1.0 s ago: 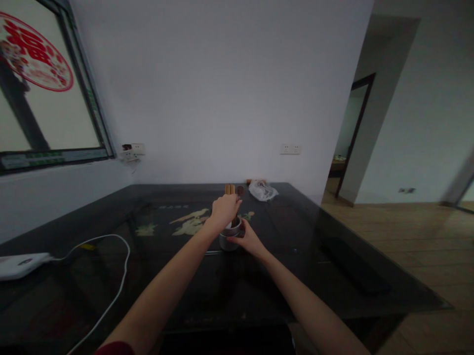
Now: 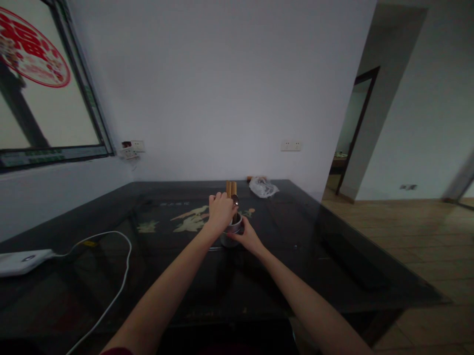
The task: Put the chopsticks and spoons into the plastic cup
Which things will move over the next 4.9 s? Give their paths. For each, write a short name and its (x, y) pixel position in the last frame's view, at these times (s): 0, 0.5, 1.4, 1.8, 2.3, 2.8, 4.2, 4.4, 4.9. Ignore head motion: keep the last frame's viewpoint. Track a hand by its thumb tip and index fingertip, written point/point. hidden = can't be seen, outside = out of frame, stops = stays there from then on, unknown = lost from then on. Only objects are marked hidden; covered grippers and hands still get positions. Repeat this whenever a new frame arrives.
translucent plastic cup: (232, 232) (230, 232) (230, 231) (231, 232) (233, 231) (261, 226) (281, 229) stops
bundle of wooden chopsticks: (232, 191) (232, 191) (227, 202) (227, 201) (230, 201) (257, 196) (279, 199) stops
metal spoon: (236, 203) (236, 203) (235, 204) (235, 204) (237, 203) (265, 201) (284, 202) stops
white soup spoon: (227, 218) (227, 218) (227, 217) (227, 218) (230, 218) (257, 214) (278, 216) stops
left hand: (236, 205)/(232, 207) (216, 198)/(218, 195) (218, 221)/(223, 220) (221, 223)/(227, 222) (224, 224)/(232, 221) (251, 217)/(258, 214) (222, 232)/(218, 244) (231, 245)/(220, 255) (227, 258)/(222, 259)
right hand: (228, 235)/(235, 213) (228, 235)/(234, 213) (229, 242)/(235, 217) (229, 242)/(234, 221) (230, 241)/(236, 221) (257, 235)/(261, 216) (245, 262)/(254, 267) (240, 265)/(242, 268) (241, 260)/(243, 262)

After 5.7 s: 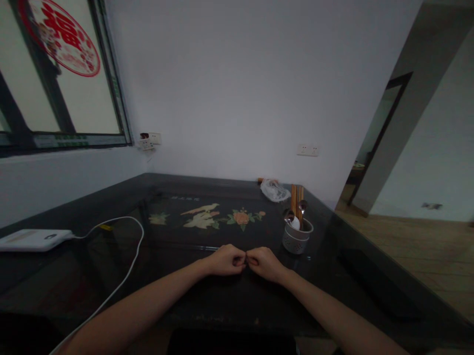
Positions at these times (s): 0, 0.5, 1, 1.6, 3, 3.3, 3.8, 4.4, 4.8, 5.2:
left hand: (241, 268)/(235, 267) (240, 267)/(234, 267) (239, 273)/(234, 272) (238, 278)/(235, 276) unknown

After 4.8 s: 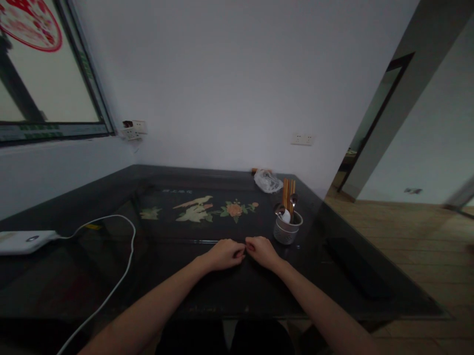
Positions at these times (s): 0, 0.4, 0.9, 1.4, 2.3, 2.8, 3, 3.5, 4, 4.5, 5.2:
translucent plastic cup: (287, 229) (287, 229) (287, 229) (287, 229) (287, 229) (287, 229) (287, 229) (287, 229) (287, 228) (277, 230) (255, 240)
bundle of wooden chopsticks: (289, 199) (289, 199) (289, 199) (289, 199) (289, 199) (289, 199) (289, 199) (289, 199) (288, 199) (279, 200) (260, 207)
metal spoon: (293, 203) (293, 203) (293, 203) (293, 203) (293, 203) (293, 203) (293, 203) (293, 203) (294, 203) (285, 203) (264, 211)
white soup spoon: (286, 216) (286, 216) (286, 216) (286, 216) (286, 216) (286, 216) (286, 216) (286, 216) (286, 216) (275, 217) (252, 225)
left hand: (241, 257)/(236, 259) (241, 257)/(236, 259) (241, 258)/(236, 260) (241, 257)/(236, 259) (241, 257)/(236, 260) (241, 258)/(237, 260) (241, 258)/(237, 259) (242, 259)/(237, 259) (247, 258)/(240, 259) (246, 258)/(241, 259) (249, 252)/(246, 229)
right hand: (250, 248)/(251, 252) (250, 248)/(254, 250) (250, 249)/(254, 250) (250, 248)/(255, 250) (250, 248)/(255, 250) (249, 244)/(257, 249) (250, 239)/(259, 251) (314, 216)/(318, 215) (298, 218)/(291, 217) (287, 218)/(278, 218) (267, 229)/(256, 229)

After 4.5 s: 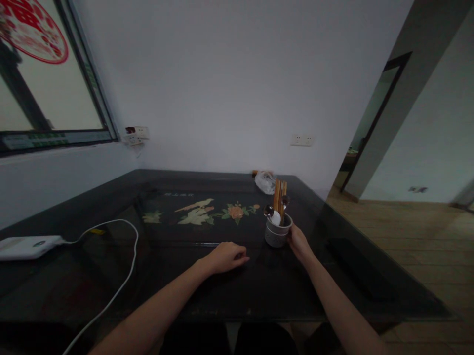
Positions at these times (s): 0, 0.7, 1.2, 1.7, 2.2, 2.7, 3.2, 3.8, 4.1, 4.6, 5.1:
translucent plastic cup: (278, 232) (255, 242) (252, 247) (248, 243) (248, 244) (249, 244) stops
bundle of wooden chopsticks: (279, 201) (260, 209) (256, 211) (250, 209) (250, 209) (249, 209) (249, 208) (256, 210) stops
metal spoon: (285, 204) (265, 212) (260, 215) (256, 213) (254, 212) (255, 213) (255, 212) (264, 216) (263, 216) hidden hidden
white soup spoon: (276, 219) (253, 227) (248, 231) (245, 229) (245, 229) (245, 230) (247, 228) hidden hidden hidden hidden
left hand: (247, 260)/(242, 261) (250, 254)/(246, 231) (252, 259)/(250, 231) (250, 255)/(246, 228) (248, 255)/(246, 227) (241, 240)/(243, 221) (254, 230)/(253, 221) (257, 231)/(259, 223) (260, 232)/(261, 224) (261, 233)/(261, 222) (264, 228)/(263, 218)
right hand: (287, 220)/(279, 219) (268, 231)/(257, 231) (264, 235)/(252, 237) (264, 234)/(253, 230) (265, 233)/(252, 229) (250, 257)/(250, 226) (246, 256)/(248, 226) stops

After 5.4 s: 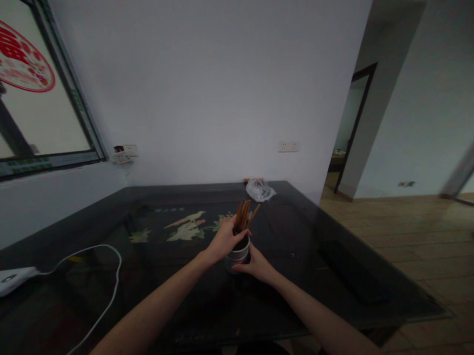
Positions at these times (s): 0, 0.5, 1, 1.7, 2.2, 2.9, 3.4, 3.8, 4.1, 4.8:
bundle of wooden chopsticks: (241, 221) (231, 212) (213, 194) (171, 242) (171, 245) (156, 244) stops
metal spoon: hidden (239, 206) (217, 181) (172, 226) (180, 232) hidden hidden (175, 243) stops
left hand: (248, 230)/(249, 224) (240, 215)/(239, 210) (221, 190)/(219, 187) (183, 230)/(180, 229) (185, 236)/(181, 222) (177, 237)/(173, 222) (182, 234)/(172, 225) (174, 238)/(168, 240) (170, 237)/(169, 240) (171, 235)/(167, 237)

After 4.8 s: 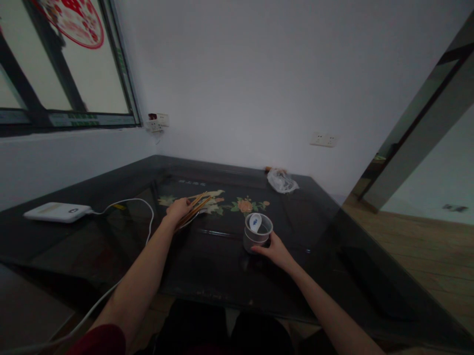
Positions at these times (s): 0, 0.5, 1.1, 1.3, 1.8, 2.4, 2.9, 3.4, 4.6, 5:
few wooden chopsticks: hidden hidden hidden hidden (192, 209) (193, 204) (195, 224) stops
left hand: (195, 205)/(191, 207) (195, 205)/(188, 207) (204, 212)/(197, 196) (203, 208)/(197, 196) (199, 211)/(195, 210) (199, 203)/(196, 205) (205, 215)/(202, 213) (206, 213)/(199, 198) (193, 208)/(189, 208) (193, 206)/(190, 207)

